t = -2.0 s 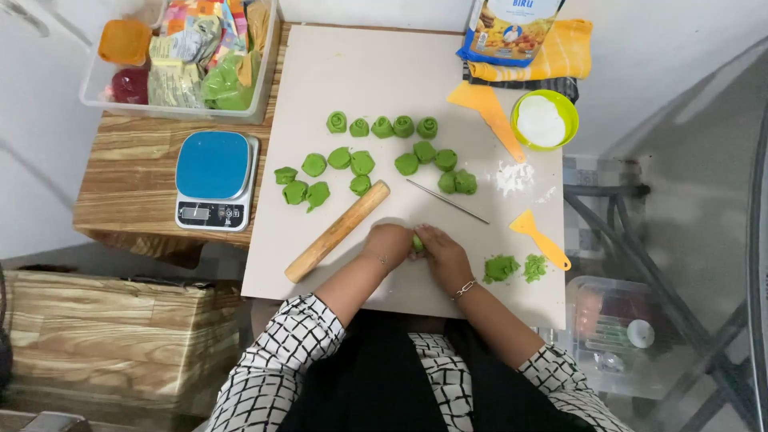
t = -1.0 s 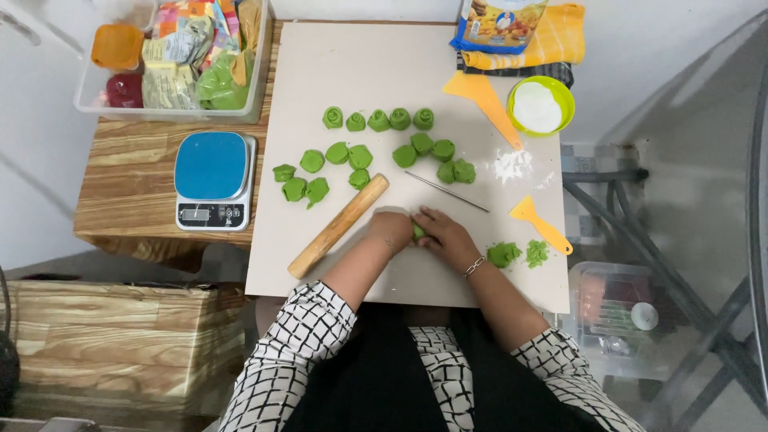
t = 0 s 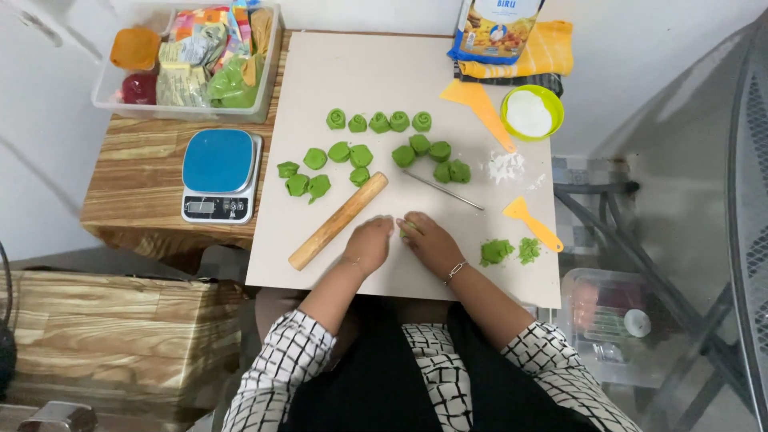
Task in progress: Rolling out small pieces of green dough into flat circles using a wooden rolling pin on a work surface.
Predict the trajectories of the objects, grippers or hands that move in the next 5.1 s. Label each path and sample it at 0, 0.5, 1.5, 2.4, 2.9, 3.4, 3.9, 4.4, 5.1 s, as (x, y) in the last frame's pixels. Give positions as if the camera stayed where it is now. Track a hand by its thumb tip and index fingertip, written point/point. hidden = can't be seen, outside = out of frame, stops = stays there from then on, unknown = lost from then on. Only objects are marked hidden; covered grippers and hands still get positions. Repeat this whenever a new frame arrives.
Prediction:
small green dough ball: (409, 227) hidden hidden (421, 244) hidden hidden hidden hidden hidden
left hand: (387, 233)/(390, 228) (373, 248)/(374, 230) (370, 248)/(372, 227) (372, 247)/(373, 227) (371, 248)/(372, 227) (373, 248)/(374, 227) (365, 249)/(367, 237) stops
right hand: (404, 240)/(399, 222) (401, 225)/(400, 208) (416, 251)/(405, 238) (419, 251)/(415, 230) (414, 260)/(402, 246) (402, 238)/(400, 212) (397, 242)/(393, 220) (419, 262)/(413, 248) (418, 256)/(412, 238)

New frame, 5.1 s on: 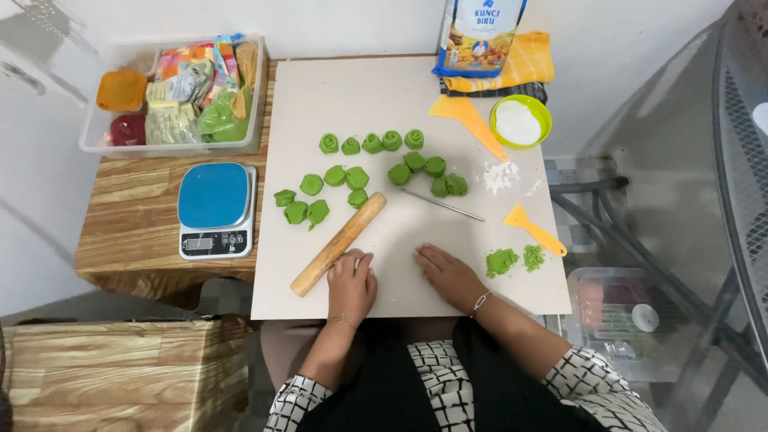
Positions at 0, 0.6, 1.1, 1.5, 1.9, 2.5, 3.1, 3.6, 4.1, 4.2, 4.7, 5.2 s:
small green dough ball: hidden hidden hidden hidden hidden hidden hidden (419, 258) (409, 243) (411, 242) (414, 246) (418, 249)
right hand: (423, 274)/(416, 256) (426, 279)/(416, 267) (420, 271)/(405, 262) (413, 250)/(410, 230) (428, 280)/(418, 262) (419, 267)/(409, 244) (408, 257)/(409, 229) (420, 266)/(408, 249) (423, 249)/(407, 231) (434, 263)/(412, 232) (414, 260)/(407, 250) (422, 254)/(414, 236)

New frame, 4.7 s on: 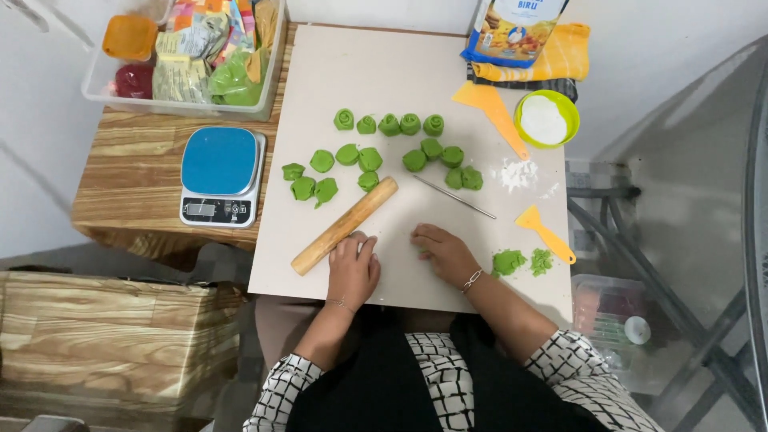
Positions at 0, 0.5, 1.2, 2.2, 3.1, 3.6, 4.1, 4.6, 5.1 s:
right hand: (419, 252)/(414, 242) (428, 248)/(422, 228) (438, 243)/(434, 223) (431, 256)/(417, 243) (420, 244)/(415, 226) (431, 260)/(419, 245) (421, 246)/(415, 216) (423, 239)/(425, 217) (433, 258)/(418, 237)

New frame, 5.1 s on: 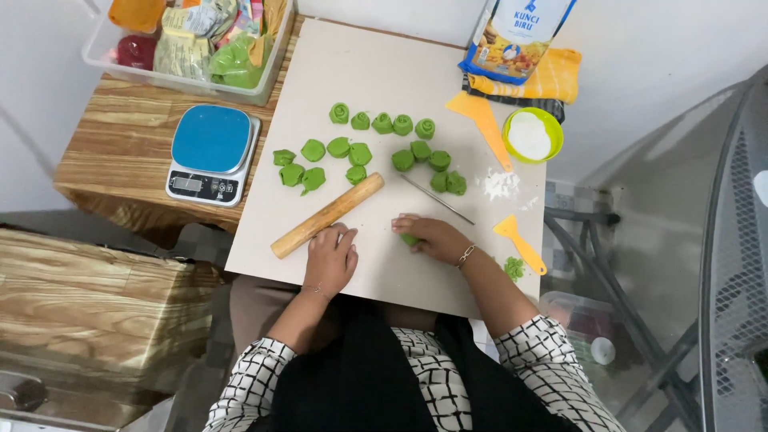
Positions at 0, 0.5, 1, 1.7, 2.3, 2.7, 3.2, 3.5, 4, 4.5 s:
left hand: (351, 248)/(355, 232) (357, 244)/(360, 232) (417, 251)/(411, 220) (421, 246)/(414, 215) (421, 245)/(415, 218) (392, 248)/(392, 220) (368, 250)/(363, 223) stops
right hand: (407, 251)/(395, 230) (412, 251)/(413, 213) (414, 258)/(415, 223) (435, 248)/(436, 216) (435, 247)/(435, 218) (422, 244)/(420, 226) (407, 255)/(402, 242) (398, 234)/(402, 210) (410, 233)/(409, 213) (411, 247)/(406, 234)

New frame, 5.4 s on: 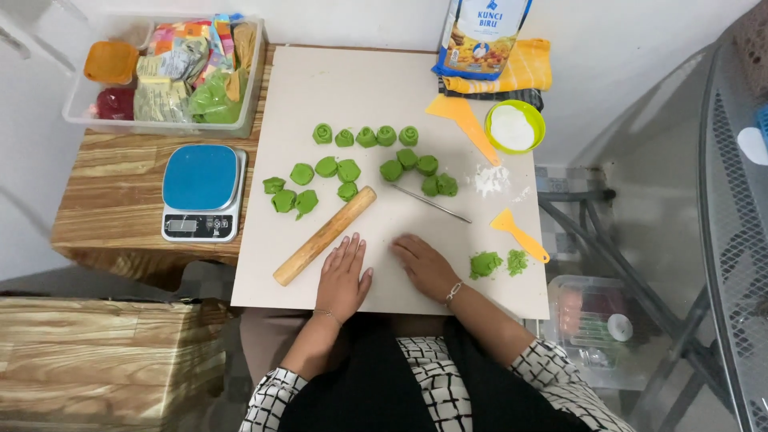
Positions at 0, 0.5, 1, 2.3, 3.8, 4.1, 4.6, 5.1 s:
right hand: (404, 263)/(393, 248) (397, 249)/(393, 225) (403, 241)/(401, 222) (399, 246)/(398, 226) (408, 276)/(397, 268) (409, 244)/(407, 227) (422, 265)/(416, 252) (397, 276)/(383, 268)

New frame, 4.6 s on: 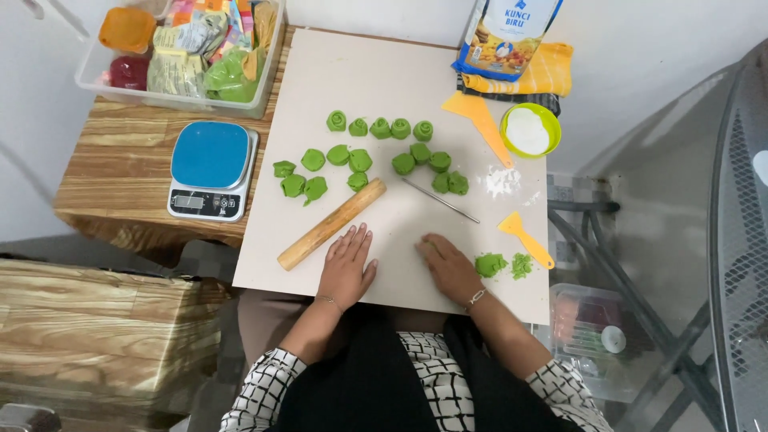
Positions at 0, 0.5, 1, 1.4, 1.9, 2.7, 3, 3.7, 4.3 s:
right hand: (425, 260)/(421, 247) (400, 269)/(386, 259) (397, 235)/(395, 212) (430, 278)/(423, 261) (423, 257)/(420, 236) (427, 278)/(424, 257) (406, 231)/(405, 207) (397, 237)/(392, 220) (401, 235)/(398, 215)

